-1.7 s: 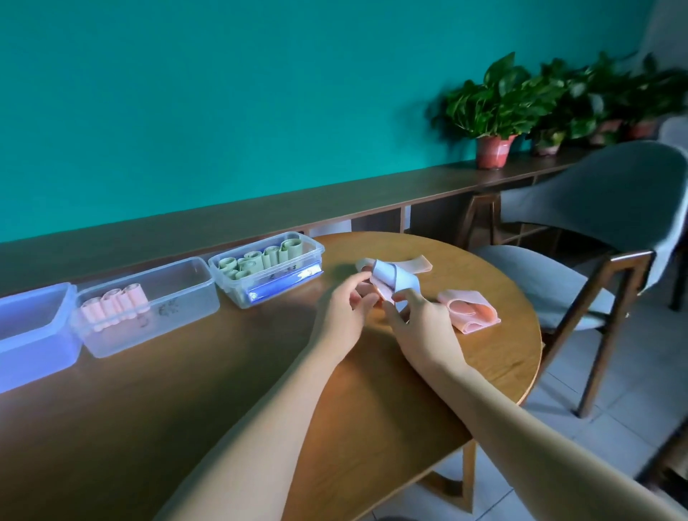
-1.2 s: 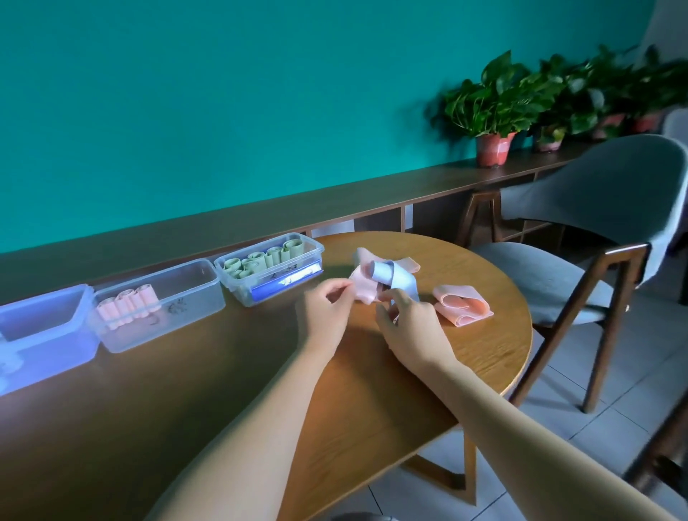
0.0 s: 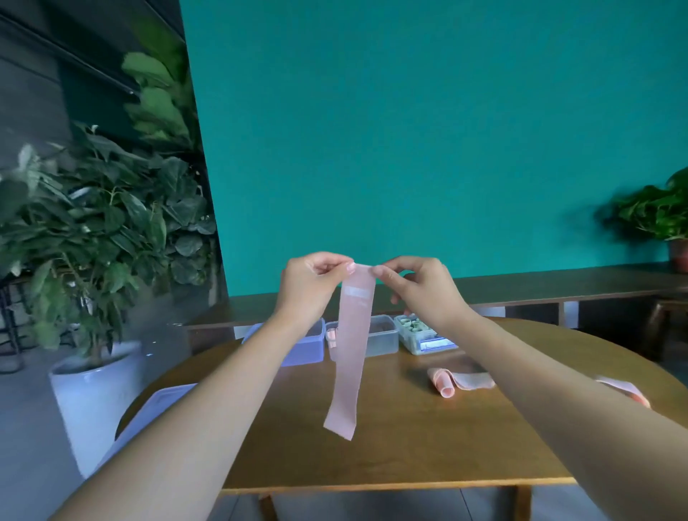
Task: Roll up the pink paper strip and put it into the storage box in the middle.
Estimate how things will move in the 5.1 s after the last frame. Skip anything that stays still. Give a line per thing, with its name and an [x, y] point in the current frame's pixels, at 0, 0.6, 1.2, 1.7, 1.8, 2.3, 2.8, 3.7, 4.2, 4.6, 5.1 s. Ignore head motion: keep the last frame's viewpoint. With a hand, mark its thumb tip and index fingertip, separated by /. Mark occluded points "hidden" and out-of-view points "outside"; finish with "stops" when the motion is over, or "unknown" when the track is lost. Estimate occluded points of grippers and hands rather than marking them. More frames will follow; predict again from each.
pink strip: [350, 350] [331, 406] [334, 431] [332, 426] [331, 426] [329, 419] [325, 405] [322, 407] stops
left hand: [352, 266]/[353, 263] [316, 302]/[315, 302] [316, 362]/[318, 363] [313, 362]/[316, 362] [313, 360]/[315, 360] [309, 368]/[307, 366] [327, 427]/[330, 422] [328, 449]/[321, 455] [324, 452]/[330, 455] [330, 453]/[326, 453] [326, 446]/[317, 452]
right hand: [377, 266]/[375, 274] [339, 306]/[344, 316] [331, 364]/[333, 366] [327, 360]/[328, 364] [326, 359]/[328, 363] [334, 375]/[335, 374] [341, 440]/[337, 433] [340, 453]/[346, 455] [343, 454]/[335, 456] [341, 460]/[340, 454] [340, 449]/[350, 449]

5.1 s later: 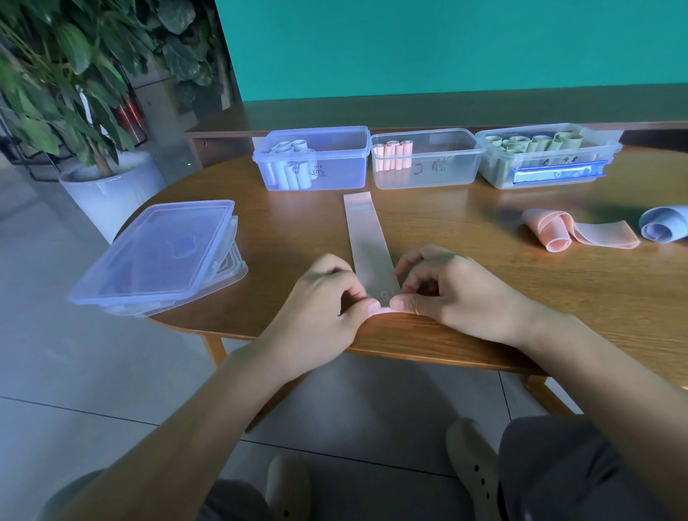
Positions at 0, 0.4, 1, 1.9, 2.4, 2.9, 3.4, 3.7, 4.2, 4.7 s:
pink strip: [369, 252] [370, 252] [369, 250] [369, 244] [367, 241] [366, 238] [366, 235] [365, 234] [365, 231] [363, 228]
left hand: [373, 299]/[360, 304] [368, 296]/[379, 304] [373, 292]/[376, 299] [378, 293]/[376, 280] [374, 284]/[373, 285] [375, 282]/[379, 278] [372, 271]/[377, 263] [370, 268]/[377, 264] [368, 265]/[371, 256] [364, 256]/[370, 249]
right hand: [392, 305]/[406, 306] [391, 299]/[411, 296] [397, 305]/[392, 303] [394, 290]/[388, 289] [390, 289]/[388, 283] [391, 278]/[389, 279] [391, 274]/[383, 273] [389, 273]/[381, 266] [387, 257]/[376, 261] [385, 253]/[373, 253]

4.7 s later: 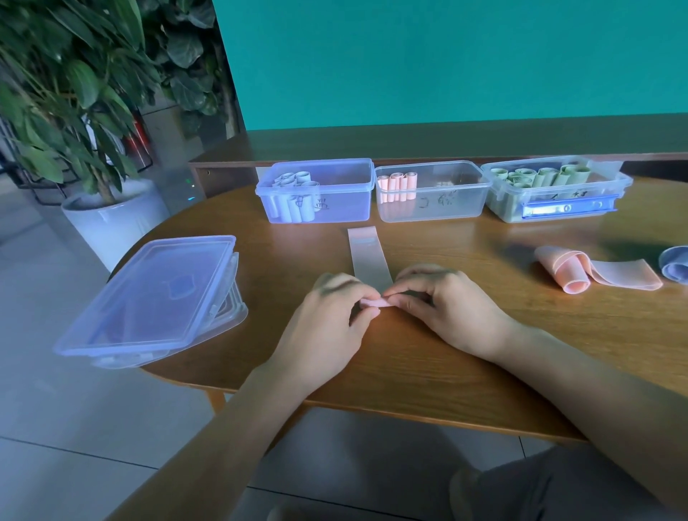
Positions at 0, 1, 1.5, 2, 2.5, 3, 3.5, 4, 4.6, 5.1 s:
pink strip: [370, 270] [370, 261] [370, 257] [370, 253] [368, 249] [368, 243] [368, 239] [370, 235] [367, 230] [365, 226]
left hand: [372, 300]/[378, 292] [370, 288]/[373, 275] [368, 280]/[370, 262] [363, 269]/[368, 254] [360, 261]/[368, 247] [357, 253]/[369, 242] [358, 247]/[371, 235] [359, 243]/[373, 233] [358, 234]/[375, 227] [360, 230]/[360, 212]
right hand: [393, 296]/[381, 295] [391, 285]/[379, 279] [386, 277]/[376, 268] [386, 271]/[376, 262] [384, 266]/[372, 254] [381, 257]/[369, 245] [378, 253]/[362, 237] [379, 245]/[363, 233] [375, 239]/[366, 229] [374, 233]/[362, 222]

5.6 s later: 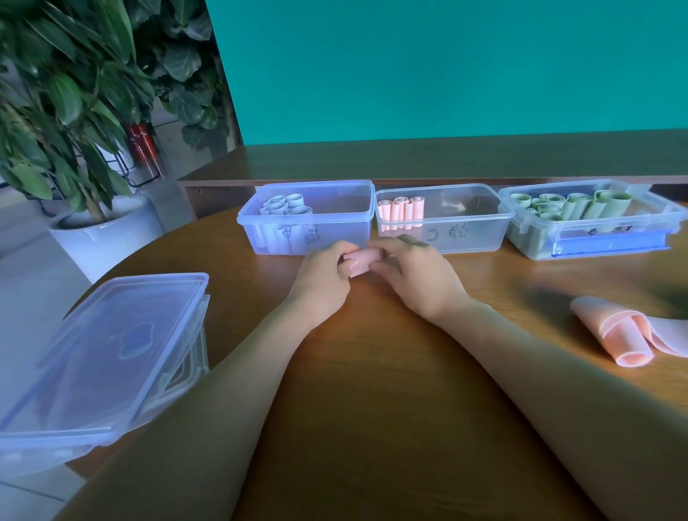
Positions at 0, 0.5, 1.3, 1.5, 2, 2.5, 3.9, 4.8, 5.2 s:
pink strip: [362, 260] [380, 271] [455, 175] [460, 185] [436, 209] stops
left hand: [343, 261]/[358, 248] [379, 275]/[382, 260] [419, 195]/[414, 183] [410, 203]/[406, 192] [412, 216]/[409, 214] [413, 218]/[410, 214] [412, 215]/[407, 202] [626, 316]/[610, 294] [612, 309]/[611, 316]
right hand: [375, 263]/[368, 242] [393, 274]/[387, 268] [473, 164]/[470, 167] [475, 177]/[468, 184] [441, 198]/[446, 200] [436, 200]/[440, 198] [445, 198]/[451, 196] [666, 321]/[668, 310] [650, 326]/[646, 311]

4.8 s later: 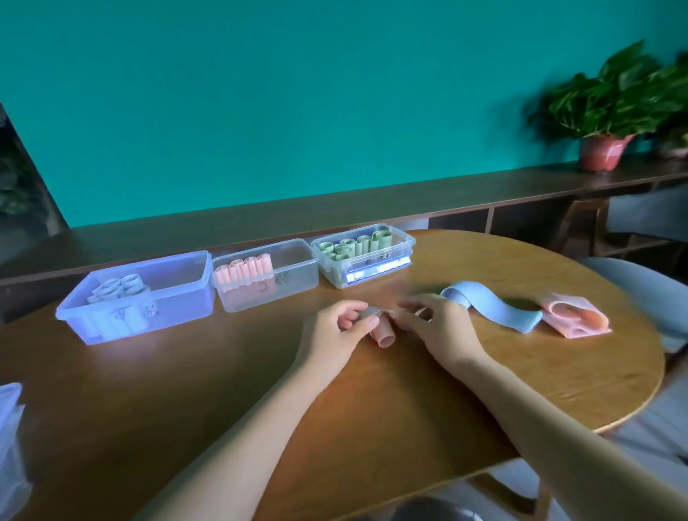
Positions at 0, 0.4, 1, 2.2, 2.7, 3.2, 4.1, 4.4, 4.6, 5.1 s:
pink strip: [380, 324] [379, 327] [318, 349] [250, 376] outside outside [228, 388] [223, 375] [212, 371] [217, 392]
left hand: [373, 315]/[367, 304] [370, 313]/[371, 318] [283, 331]/[288, 335] [219, 299]/[227, 300] unknown
right hand: [396, 312]/[398, 305] [392, 317]/[392, 309] [371, 339]/[366, 335] [257, 300]/[256, 282] [36, 175]/[78, 122] [166, 357]/[181, 329] [226, 323]/[230, 318] [221, 319]/[223, 312] [202, 373]/[220, 395] [212, 397]/[218, 414]

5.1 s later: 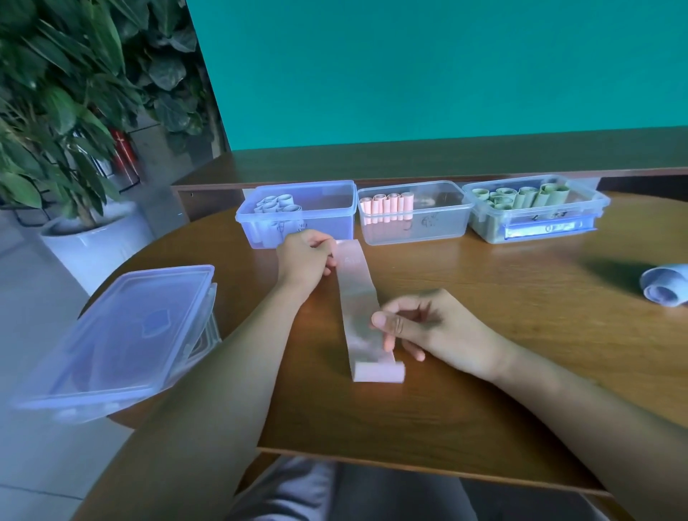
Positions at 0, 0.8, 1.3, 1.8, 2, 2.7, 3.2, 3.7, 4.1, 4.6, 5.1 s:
pink strip: [363, 315] [357, 310] [370, 220] [381, 239] [394, 220] [366, 269] [354, 290] [351, 316] [351, 316] [354, 329] [354, 333]
left hand: [324, 240]/[334, 243] [322, 226]/[327, 226] [344, 81]/[346, 80] outside outside [310, 98]/[302, 98] [301, 179]/[295, 176] [322, 239]/[320, 240] [328, 239]/[321, 246] [328, 277]/[325, 273] [372, 409]/[366, 399]
right hand: [376, 318]/[377, 335] [386, 318]/[392, 345] [372, 153]/[371, 172] [373, 67]/[364, 109] [384, 59]/[375, 102] [386, 324]/[377, 327] [403, 386]/[395, 365] [380, 380]/[376, 344] [369, 382]/[364, 366] [389, 381]/[388, 383] [392, 405]/[386, 394]

